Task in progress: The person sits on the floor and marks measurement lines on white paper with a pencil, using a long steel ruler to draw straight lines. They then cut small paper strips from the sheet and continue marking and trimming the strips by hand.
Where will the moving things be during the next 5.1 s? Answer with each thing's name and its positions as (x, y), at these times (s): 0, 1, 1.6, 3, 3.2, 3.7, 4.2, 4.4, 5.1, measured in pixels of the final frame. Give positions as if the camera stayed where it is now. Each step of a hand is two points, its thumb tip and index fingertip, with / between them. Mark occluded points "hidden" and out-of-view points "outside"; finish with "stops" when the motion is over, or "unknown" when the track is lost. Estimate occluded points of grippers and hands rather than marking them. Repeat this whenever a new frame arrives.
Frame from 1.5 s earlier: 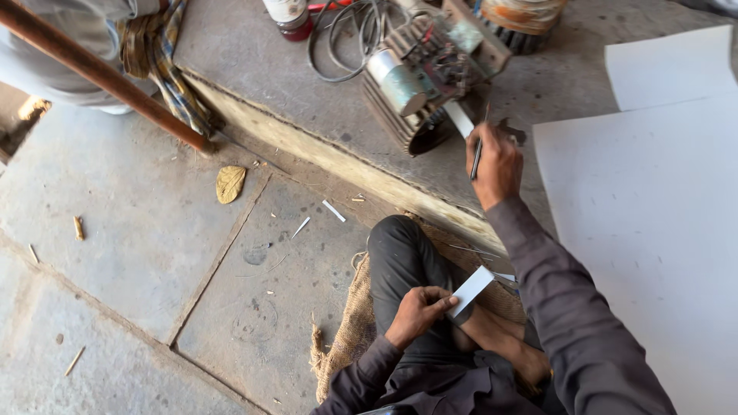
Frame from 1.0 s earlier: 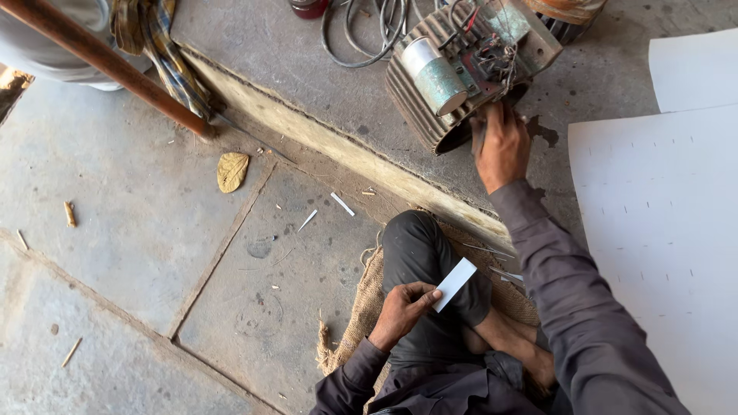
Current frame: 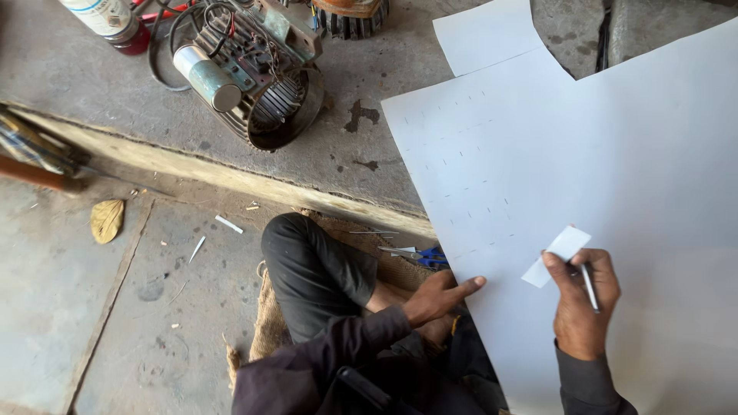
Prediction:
striped pencil: (588, 284) (523, 183) (495, 151) (471, 158) (476, 154) (476, 159) (477, 155) stops
narrow white paper strip: (556, 256) (503, 174) (467, 154) (450, 148) (450, 152) (448, 154) (454, 153) stops
large white paper sheet: (588, 213) (498, 167) (515, 163) stops
left hand: (475, 277)/(469, 280) (397, 215)/(390, 209) (422, 185)/(409, 159) (450, 175)/(437, 144) (450, 177)/(437, 143) (456, 179)/(435, 140) (411, 178)/(411, 148) (389, 181)/(392, 167) (348, 170)/(348, 158)
right hand: (546, 259)/(568, 264) (500, 172)/(512, 178) (468, 153)/(484, 152) (454, 164)/(459, 160) (457, 160)/(464, 155) (455, 164)/(462, 160) (459, 160)/(464, 157) (458, 158)/(463, 155) (462, 155)/(469, 158)

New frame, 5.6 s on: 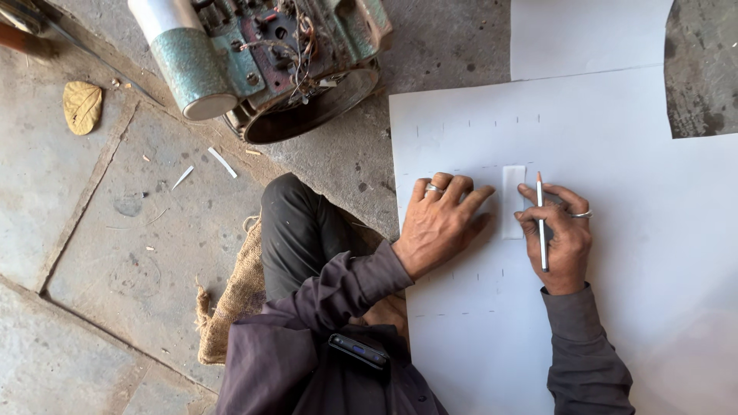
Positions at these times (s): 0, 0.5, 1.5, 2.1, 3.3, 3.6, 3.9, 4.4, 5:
striped pencil: (542, 221) (538, 222) (539, 222) (538, 223) (537, 223) (537, 223) (536, 222) (532, 222) (529, 206)
narrow white paper strip: (513, 202) (510, 202) (509, 202) (509, 202) (507, 202) (507, 201) (506, 200) (506, 189) (508, 179)
left hand: (487, 217)/(490, 184) (502, 228)/(500, 174) (499, 229)/(497, 174) (498, 230)/(497, 174) (496, 231)/(495, 173) (497, 229)/(495, 173) (498, 227)/(498, 173) (499, 227)/(500, 171) (503, 221)/(508, 164)
right hand: (518, 211)/(524, 214) (512, 214)/(520, 216) (507, 216)/(519, 214) (506, 216)/(519, 216) (503, 219)/(516, 216) (505, 218)/(516, 216) (504, 217)/(516, 216) (508, 214)/(519, 210) (508, 209)/(517, 200)

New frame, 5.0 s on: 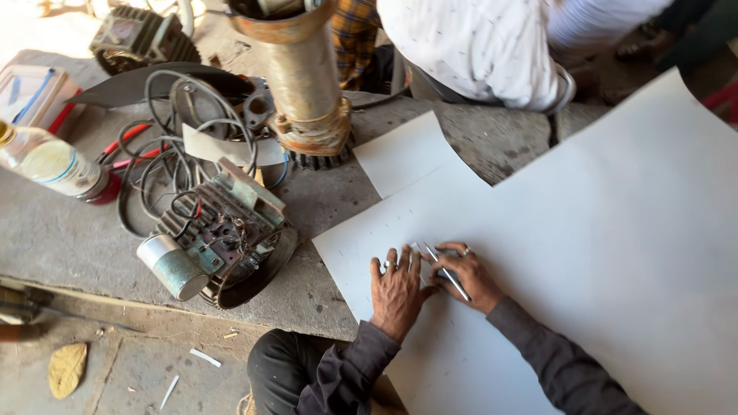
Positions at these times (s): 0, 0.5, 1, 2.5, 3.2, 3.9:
striped pencil: (447, 272) (500, 281) (491, 306) (490, 310) (494, 289) (462, 294)
narrow white paper strip: (420, 261) (428, 271) (427, 268) (429, 269) (427, 294) (396, 318)
left hand: (437, 292)/(415, 251) (438, 293)/(414, 254) (430, 290)/(413, 254) (418, 284)/(415, 256) (438, 322)/(418, 283) (381, 354)/(370, 349)
right hand: (437, 282)/(437, 272) (469, 275)/(460, 266) (466, 302)/(467, 300) (474, 300)/(474, 298) (478, 281)/(471, 280) (433, 307)/(438, 284)

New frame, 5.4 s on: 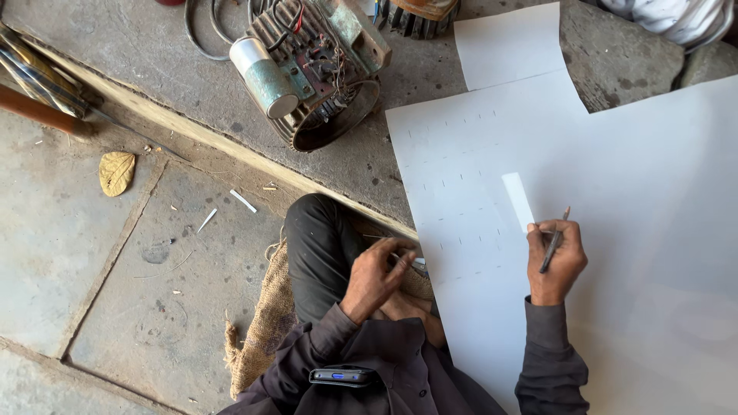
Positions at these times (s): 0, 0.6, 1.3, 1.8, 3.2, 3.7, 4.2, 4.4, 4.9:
striped pencil: (555, 241) (559, 261) (503, 249) (506, 238) hidden hidden hidden (597, 339) (542, 276)
narrow white paper strip: (519, 203) (526, 219) (483, 203) (482, 203) (456, 193) stops
left hand: (414, 256)/(410, 247) (419, 262)/(412, 252) (413, 267)/(410, 256) (469, 243)/(475, 209) (396, 208)/(398, 183) (333, 185)/(337, 166) (348, 105)/(324, 115) (337, 85)/(326, 101) (452, 259)/(457, 262)
right hand: (530, 225)/(543, 227) (537, 241)/(551, 245) (481, 234)/(496, 237) (489, 231)/(499, 230) outside unknown

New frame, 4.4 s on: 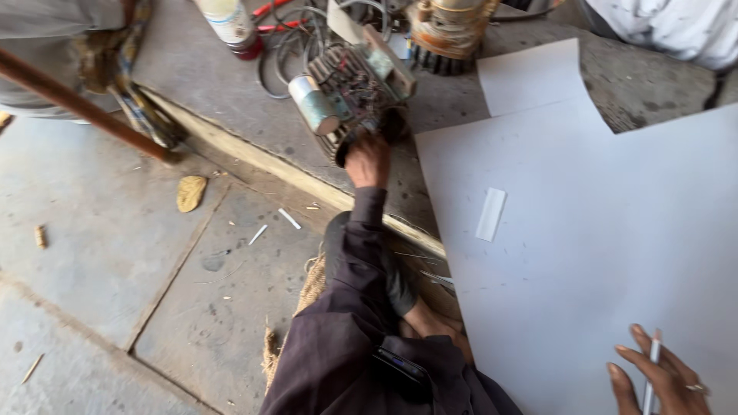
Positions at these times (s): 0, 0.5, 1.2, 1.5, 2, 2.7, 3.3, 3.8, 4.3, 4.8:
striped pencil: (652, 371) (578, 293) (558, 195) (541, 200) stops
narrow white paper strip: (491, 214) (491, 214) (458, 189) stops
wider white paper strip: hidden (512, 247) (520, 193) (516, 192) stops
left hand: (377, 116)/(368, 130) (484, 274)/(489, 279) (468, 212)/(466, 190) (482, 208)/(481, 188) (512, 210)/(502, 175) (514, 211)/(500, 175) (514, 211)/(500, 175) (516, 213)/(500, 175) stops
right hand: (617, 364)/(627, 349) (550, 287)/(557, 279) (530, 198)/(543, 193) (519, 199)/(529, 197) stops

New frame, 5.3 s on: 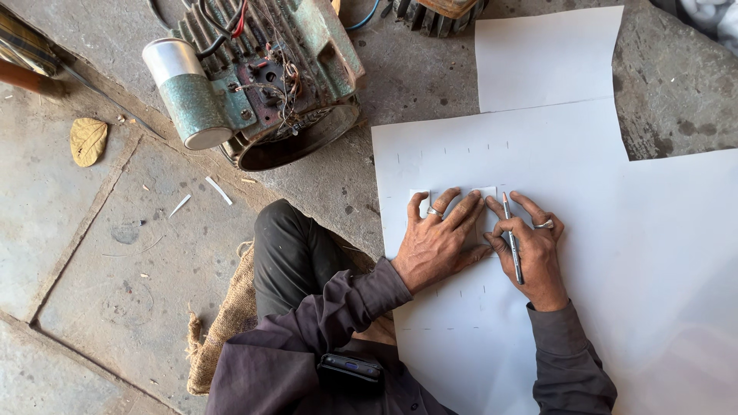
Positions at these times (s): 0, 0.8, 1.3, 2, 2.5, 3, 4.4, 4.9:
striped pencil: (512, 237) (511, 238) (513, 241) (580, 278) (536, 298) (535, 299) (503, 291) (550, 311)
left hand: (487, 254)/(479, 203) (482, 252)/(479, 214) (484, 250)/(483, 210) (490, 256)/(487, 210) (489, 253)/(490, 213) stops
right hand: (486, 233)/(497, 233) (487, 232)/(497, 231) (488, 234)/(500, 233) (552, 250)/(539, 235) (506, 276)/(511, 272) (506, 276)/(512, 272) (495, 269)/(492, 257) (529, 281)/(527, 262)

